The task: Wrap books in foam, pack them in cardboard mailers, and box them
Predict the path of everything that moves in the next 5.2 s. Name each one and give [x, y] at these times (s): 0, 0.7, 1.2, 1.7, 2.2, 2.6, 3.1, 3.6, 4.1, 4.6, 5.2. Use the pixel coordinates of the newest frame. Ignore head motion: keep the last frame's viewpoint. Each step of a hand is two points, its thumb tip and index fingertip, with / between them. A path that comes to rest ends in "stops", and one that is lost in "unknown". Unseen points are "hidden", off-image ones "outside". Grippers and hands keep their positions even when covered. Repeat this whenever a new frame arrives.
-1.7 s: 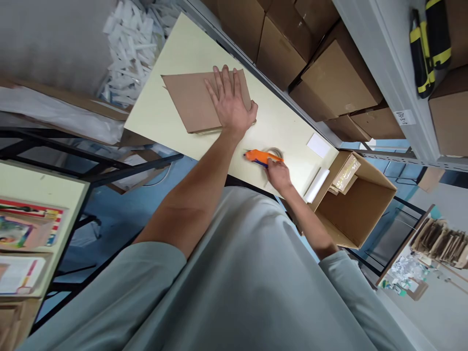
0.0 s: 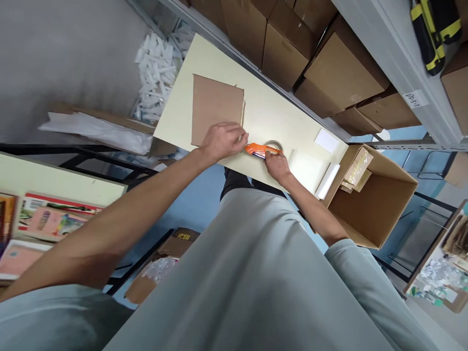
brown cardboard mailer box: [217, 110] [211, 120] [212, 122] [210, 121] [180, 105] [171, 95] [173, 97] [138, 24] [194, 99] [208, 115] [210, 119]
orange and blue tape dispenser: [264, 150] [248, 163] [299, 134] [289, 110] [277, 130] [267, 121] [285, 98] outside outside hidden hidden
left hand: [246, 132]/[243, 136] [254, 128]/[259, 119] [257, 131]/[259, 119] [255, 135]/[265, 127] [230, 134]/[247, 137] [230, 129]/[248, 128] [231, 131]/[248, 128] outside [241, 95]/[241, 76] [229, 104]/[219, 87] [237, 117]/[232, 102]
right hand: [270, 160]/[267, 153] [254, 171]/[253, 167] [299, 140]/[301, 137] [292, 110]/[296, 110] [268, 135]/[282, 130] [258, 125]/[260, 130] [277, 86]/[288, 106] outside outside [236, 136]/[239, 133] [233, 135]/[237, 132]

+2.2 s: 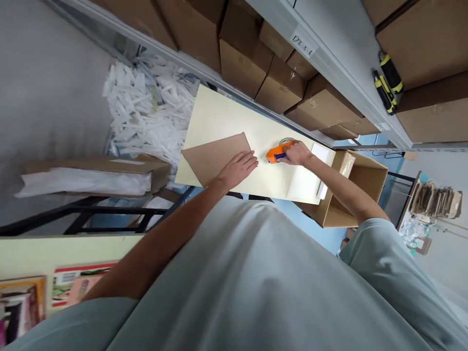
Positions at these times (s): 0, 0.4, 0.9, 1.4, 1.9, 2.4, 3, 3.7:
brown cardboard mailer box: [216, 159] [212, 154] [214, 156] [255, 155] [239, 159] [232, 158] [232, 160] [277, 165]
orange and blue tape dispenser: [281, 152] [273, 148] [288, 130] [346, 48] [346, 29] hidden hidden [340, 44]
left hand: [248, 167]/[261, 165] [250, 164]/[261, 158] [250, 165]/[261, 158] [352, 96]/[368, 72] [261, 140]/[258, 125] [245, 144]/[232, 130] [253, 152]/[244, 139] [265, 159]/[260, 148]
right hand: [279, 160]/[287, 153] [271, 155]/[271, 158] [286, 128]/[294, 139] [358, 83]/[358, 65] [359, 67]/[361, 48] [255, 168]/[250, 161] [249, 166]/[247, 160] [288, 170]/[289, 160]

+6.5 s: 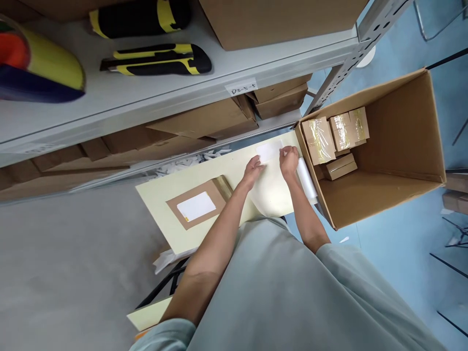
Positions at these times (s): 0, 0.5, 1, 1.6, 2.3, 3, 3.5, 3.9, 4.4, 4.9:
white shipping label: [269, 153] [248, 158] [247, 157] [239, 182] [242, 233] [217, 263] [204, 270] [187, 260] [166, 269] [123, 268]
right hand: [283, 149]/[281, 150] [257, 161]/[254, 160] [263, 159]/[258, 148] [254, 154]/[256, 154] [231, 227]/[247, 217] [196, 263]/[221, 246] [195, 261]/[220, 246] [201, 252]/[218, 242] [173, 263]/[203, 247] [150, 259]/[187, 244]

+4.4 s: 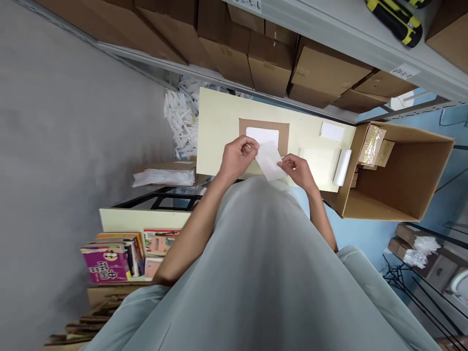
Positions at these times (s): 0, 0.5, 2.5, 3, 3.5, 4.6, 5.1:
white shipping label: [270, 161] [282, 134] [241, 172] [248, 157] [267, 161] [261, 147] [263, 141]
left hand: [260, 145]/[257, 147] [267, 161]/[263, 165] unknown
right hand: [277, 160]/[283, 165] [288, 142]/[290, 153] [247, 182]/[249, 187] [242, 183]/[240, 186] [277, 155]/[275, 157] [279, 148]/[280, 151] [276, 140]/[280, 144]

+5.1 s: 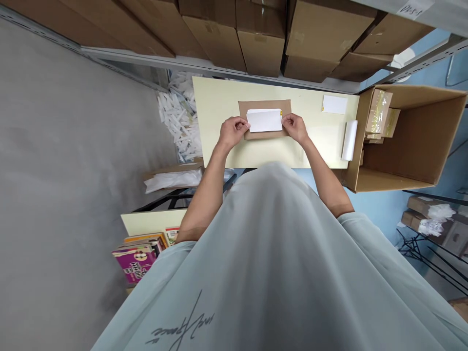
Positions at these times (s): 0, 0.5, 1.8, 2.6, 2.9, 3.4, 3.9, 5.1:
brown cardboard mailer box: [265, 119] [265, 119] [265, 119] [266, 119] [263, 121] [264, 121] [263, 127] [301, 172]
white shipping label: [265, 121] [265, 121] [265, 120] [265, 120] [263, 120] [264, 121] hidden [321, 168]
left hand: [252, 126]/[246, 127] [252, 125]/[247, 127] [253, 125]/[245, 123] [254, 109]/[243, 100] [255, 115]/[242, 100] [239, 122]/[232, 112] [239, 129]/[237, 125] [299, 175]/[295, 162]
right hand: [278, 118]/[282, 123] [281, 120]/[282, 123] [281, 118]/[281, 122] [272, 111]/[283, 115] [274, 116]/[281, 117] [287, 129]/[291, 123] [286, 132]/[289, 124] [318, 192]/[320, 197]

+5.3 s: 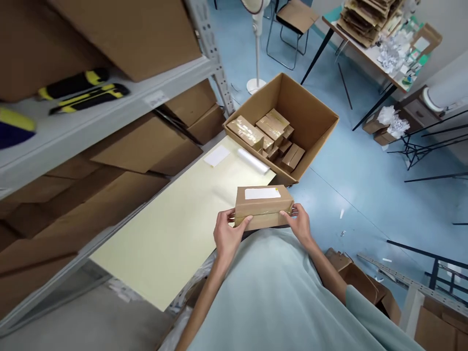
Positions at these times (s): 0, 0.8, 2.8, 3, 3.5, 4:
brown cardboard mailer box: [263, 206] [298, 162] [289, 152] stops
white shipping label: [263, 193] [308, 140] hidden hidden hidden hidden
left hand: [248, 215]/[237, 212] [291, 149]/[286, 145] [286, 125]/[283, 122] [295, 144]/[293, 143] [294, 127]/[294, 126] [289, 206]/[285, 201]
right hand: [283, 210]/[289, 210] [319, 159]/[322, 164] unknown

